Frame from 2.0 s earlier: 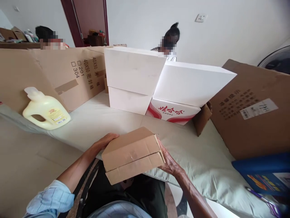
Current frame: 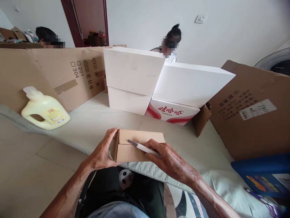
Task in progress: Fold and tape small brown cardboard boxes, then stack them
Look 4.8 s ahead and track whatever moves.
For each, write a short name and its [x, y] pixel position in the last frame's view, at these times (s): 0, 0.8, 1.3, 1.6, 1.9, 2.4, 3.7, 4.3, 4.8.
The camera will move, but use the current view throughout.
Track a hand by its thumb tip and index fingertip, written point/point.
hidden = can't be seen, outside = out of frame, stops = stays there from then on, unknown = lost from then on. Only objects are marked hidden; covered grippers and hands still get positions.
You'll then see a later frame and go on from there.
small brown cardboard box: [138, 146] [137, 146] [135, 145] [137, 147] [134, 146] [129, 143] [131, 142] [135, 142] [143, 145]
white utility knife: [143, 147] [137, 147] [135, 142] [143, 142] [165, 139] [169, 154] [184, 165] stops
left hand: [121, 160]/[118, 127] [122, 161]/[119, 127] [121, 160]/[118, 127] [119, 158]/[116, 128] [115, 158]/[113, 129] [108, 147]/[109, 125] [119, 127]/[117, 122] [111, 122]/[113, 124] [113, 110]/[112, 113]
right hand: [146, 153]/[145, 152] [143, 148]/[141, 150] [139, 142]/[146, 148] [149, 141]/[156, 146] [170, 137]/[170, 140] [171, 155]/[169, 156] [146, 149]/[149, 152] [150, 145]/[158, 134] [159, 142]/[165, 131]

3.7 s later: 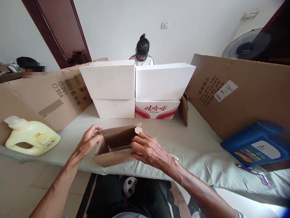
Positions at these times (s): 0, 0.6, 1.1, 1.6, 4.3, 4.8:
small brown cardboard box: [118, 146] [121, 145] [130, 146] [133, 147] hidden [185, 109]
white utility knife: [174, 157] [174, 157] [174, 157] [174, 157] [174, 157] [154, 148]
left hand: [104, 135]/[103, 130] [95, 131]/[99, 132] [98, 120]/[98, 123] [113, 136]/[113, 130] [122, 146]/[121, 147] [120, 145]/[121, 145]
right hand: [132, 150]/[135, 151] [135, 144]/[140, 132] [143, 140]/[146, 129] [152, 137]/[149, 136] unknown

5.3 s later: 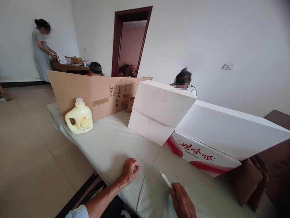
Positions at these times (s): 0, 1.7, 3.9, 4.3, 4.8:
small brown cardboard box: [130, 105] [133, 101] [150, 179] [154, 184] [163, 187]
white utility knife: [168, 182] [148, 165] hidden hidden [173, 180]
left hand: [138, 168]/[138, 170] [133, 106]/[132, 105] [128, 177]/[128, 142] [127, 185]/[128, 145] [133, 189]/[137, 148]
right hand: [170, 188]/[170, 188] [150, 166]/[149, 166] unknown

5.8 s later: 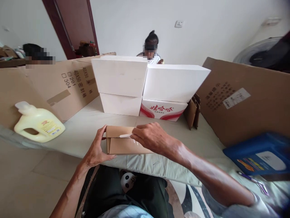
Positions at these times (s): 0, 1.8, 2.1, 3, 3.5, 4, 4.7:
small brown cardboard box: [128, 140] [133, 138] [133, 139] [130, 138] [129, 140] [130, 139] [133, 135]
white utility knife: [127, 136] hidden [157, 148] [165, 158] stops
left hand: [115, 153]/[106, 124] [117, 146]/[114, 122] [111, 132]/[114, 122] [121, 131]/[114, 118] [117, 126]/[127, 118] [108, 128]/[112, 129] [116, 125]/[105, 118]

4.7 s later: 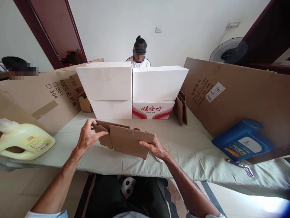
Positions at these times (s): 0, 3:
small brown cardboard box: [125, 139] [181, 110]
left hand: [107, 130]/[96, 124] [117, 144]/[117, 147]
right hand: [139, 142]/[136, 138] [177, 131]/[177, 137]

